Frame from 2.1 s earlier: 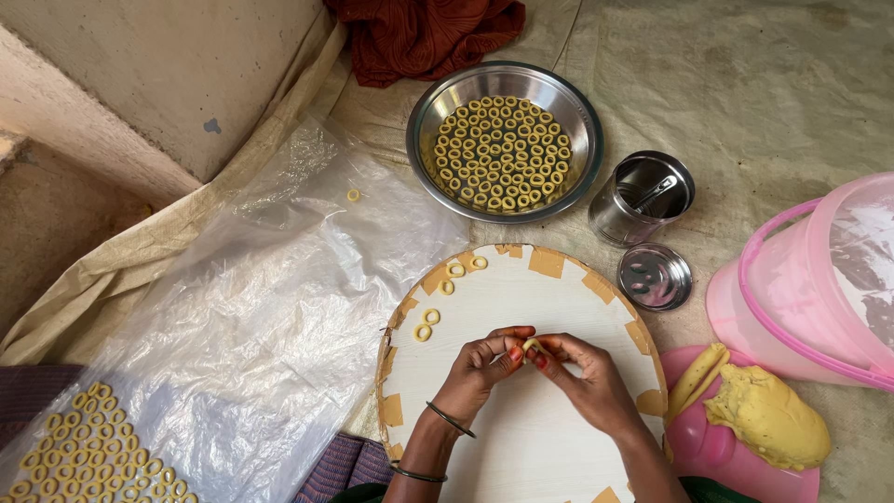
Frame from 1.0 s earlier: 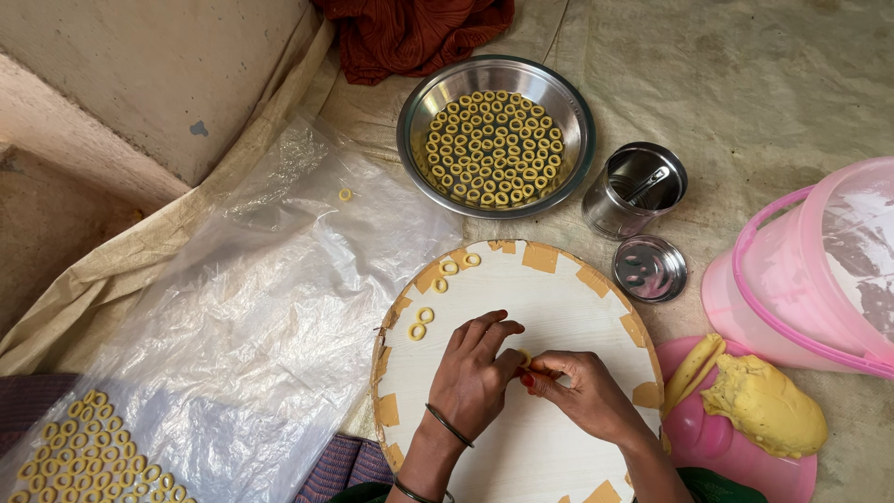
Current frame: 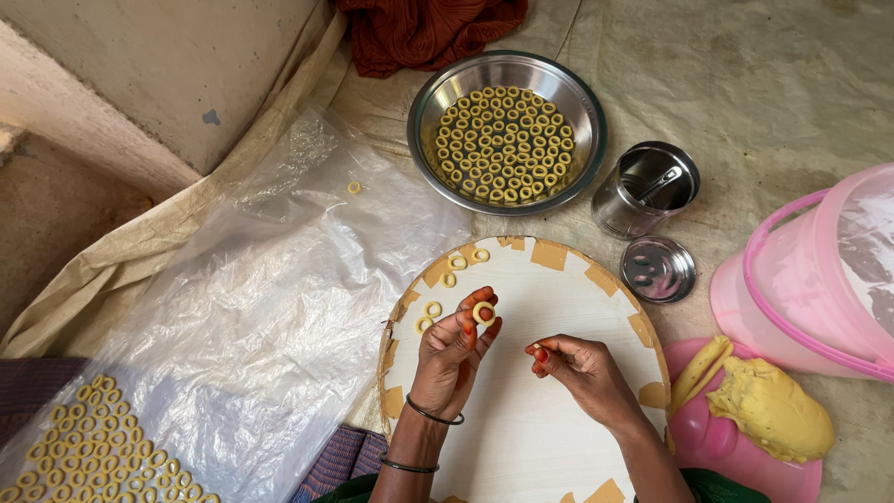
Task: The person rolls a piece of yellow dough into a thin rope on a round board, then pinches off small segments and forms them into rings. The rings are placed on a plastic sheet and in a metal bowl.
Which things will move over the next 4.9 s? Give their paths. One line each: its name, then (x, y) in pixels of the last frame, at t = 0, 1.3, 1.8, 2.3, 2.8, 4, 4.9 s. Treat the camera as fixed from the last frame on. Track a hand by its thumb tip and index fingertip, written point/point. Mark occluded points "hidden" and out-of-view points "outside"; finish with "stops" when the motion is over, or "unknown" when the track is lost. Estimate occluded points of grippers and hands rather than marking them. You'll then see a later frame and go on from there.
yellow dough ring: (483, 313) (430, 289) (529, 344) (528, 347) (528, 336) (273, 362) (131, 350)
left hand: (473, 323)/(488, 311) (432, 293)/(440, 302) (515, 354)/(523, 343) (490, 351)/(488, 319) (453, 332)/(429, 288) (296, 399)/(248, 390) (304, 407)/(255, 394)
right hand: (540, 356)/(528, 355) (528, 359)/(528, 338) (561, 335)/(522, 333) (547, 355)/(533, 322) (547, 341)/(529, 321) (272, 358)/(271, 352) (138, 346)/(128, 338)

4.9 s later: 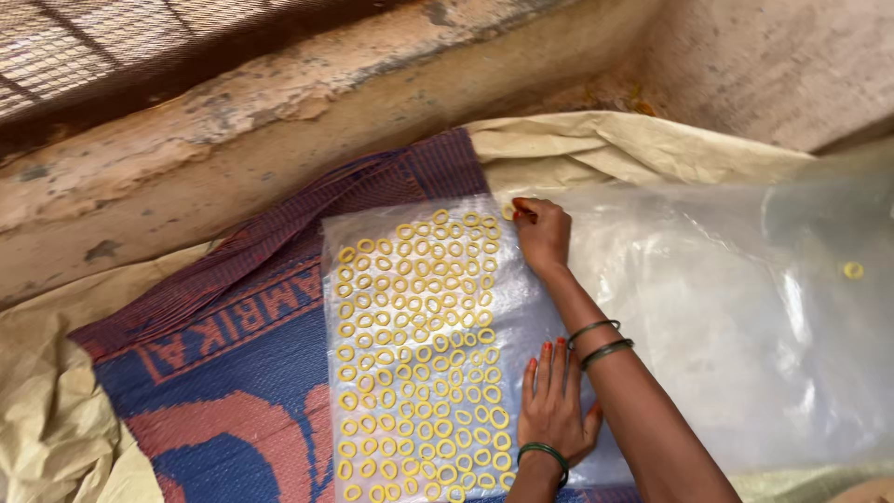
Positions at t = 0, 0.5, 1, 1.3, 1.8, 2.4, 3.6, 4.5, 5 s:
yellow dough ring: hidden hidden hidden hidden outside (672, 341) (520, 242) stops
right hand: (517, 213)/(517, 198) (526, 219)/(529, 201) (729, 339)/(738, 318) outside outside (680, 347)/(678, 336) (535, 241)/(537, 227) outside outside

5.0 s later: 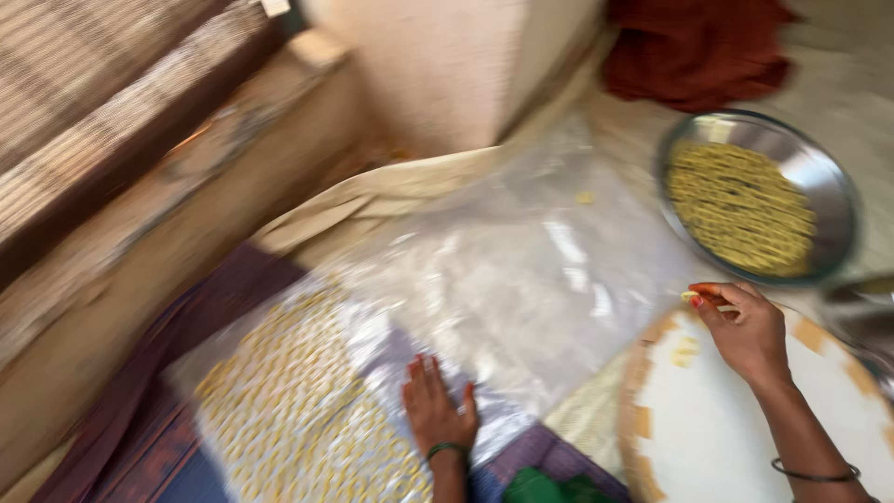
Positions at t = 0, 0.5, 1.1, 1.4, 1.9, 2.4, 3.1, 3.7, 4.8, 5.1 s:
yellow dough ring: (690, 296) (399, 307) (342, 307) stops
yellow dough ring: (698, 323) (698, 323) (698, 323) (698, 323) (698, 323) (704, 326) (712, 331) (508, 304) (349, 323) (349, 323)
right hand: (694, 304)/(693, 291) (403, 312)/(401, 303) (350, 306)/(347, 298) (354, 307)/(350, 298) (358, 308)/(356, 297) (541, 329)/(535, 314) (709, 333)/(707, 321) (521, 302)/(514, 292) (357, 317)/(355, 309) (433, 303)/(429, 296)

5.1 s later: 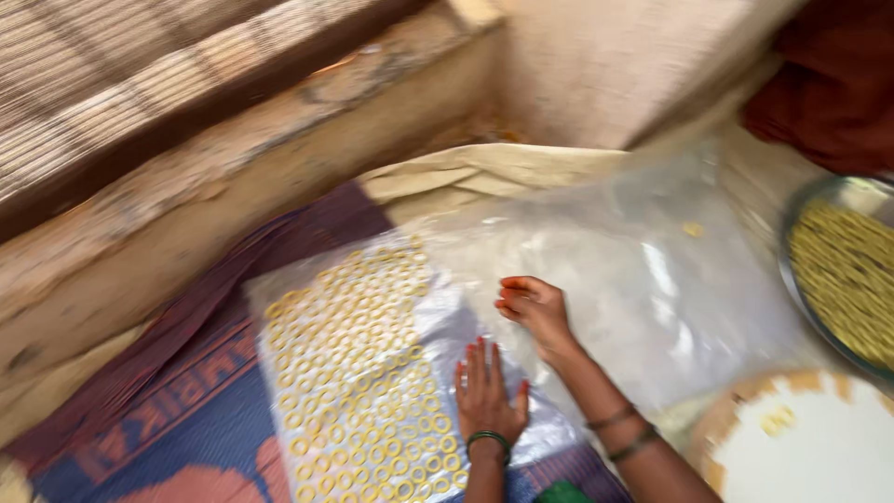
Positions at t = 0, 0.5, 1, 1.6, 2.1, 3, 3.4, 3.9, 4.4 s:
yellow dough ring: (785, 416) (785, 416) (785, 417) (446, 309) (421, 298) stops
yellow dough ring: (771, 425) (771, 425) (771, 425) (771, 425) (771, 425) (771, 425) (771, 425) (695, 396) (436, 325)
right hand: (507, 293)/(503, 285) (830, 428)/(824, 410) (793, 418)/(796, 407) (451, 309)/(451, 303) (428, 296)/(426, 288) (680, 368)/(676, 355) (782, 444)/(781, 424) (700, 404)/(694, 388) (440, 324)/(439, 318)

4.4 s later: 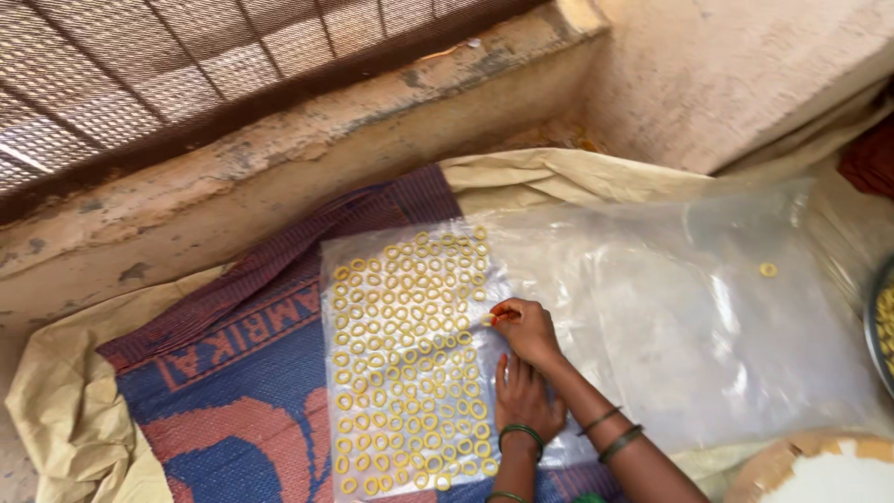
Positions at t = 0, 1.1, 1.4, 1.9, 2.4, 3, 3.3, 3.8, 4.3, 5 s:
left hand: (563, 393)/(534, 350) (565, 407)/(537, 348) (567, 395)/(538, 353) (579, 387)/(553, 345) (566, 384)/(540, 333) outside/(835, 474) outside outside outside outside
right hand: (492, 320)/(491, 314) (486, 314)/(491, 308) (496, 316)/(500, 308) outside outside outside outside outside outside outside

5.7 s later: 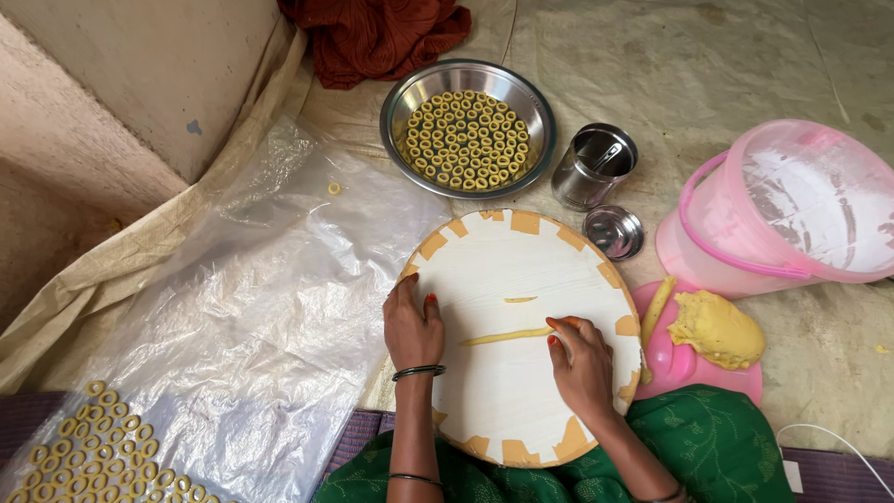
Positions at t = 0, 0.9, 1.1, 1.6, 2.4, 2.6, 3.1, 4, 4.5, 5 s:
yellow dough rope: (514, 335) (490, 336) (504, 363) (493, 285) (501, 291) (501, 276) (521, 363) (514, 332) (509, 295) (514, 335)
left hand: (429, 297)/(413, 275) (422, 293)/(416, 269) (422, 289)/(415, 267) (420, 285)/(411, 262) (420, 285)/(408, 261) (419, 285)/(408, 262) (419, 287)/(408, 267) (422, 291)/(411, 273) (409, 284)/(402, 267) (409, 285)/(401, 265)
right hand: (550, 340)/(549, 320) (485, 353)/(491, 303) (495, 414)/(503, 357) (476, 244)/(488, 206) (494, 261)/(507, 224) (490, 230)/(505, 195) (523, 409)/(526, 353) (519, 346)/(515, 300) (460, 280)/(474, 241) (468, 372)/(465, 323)

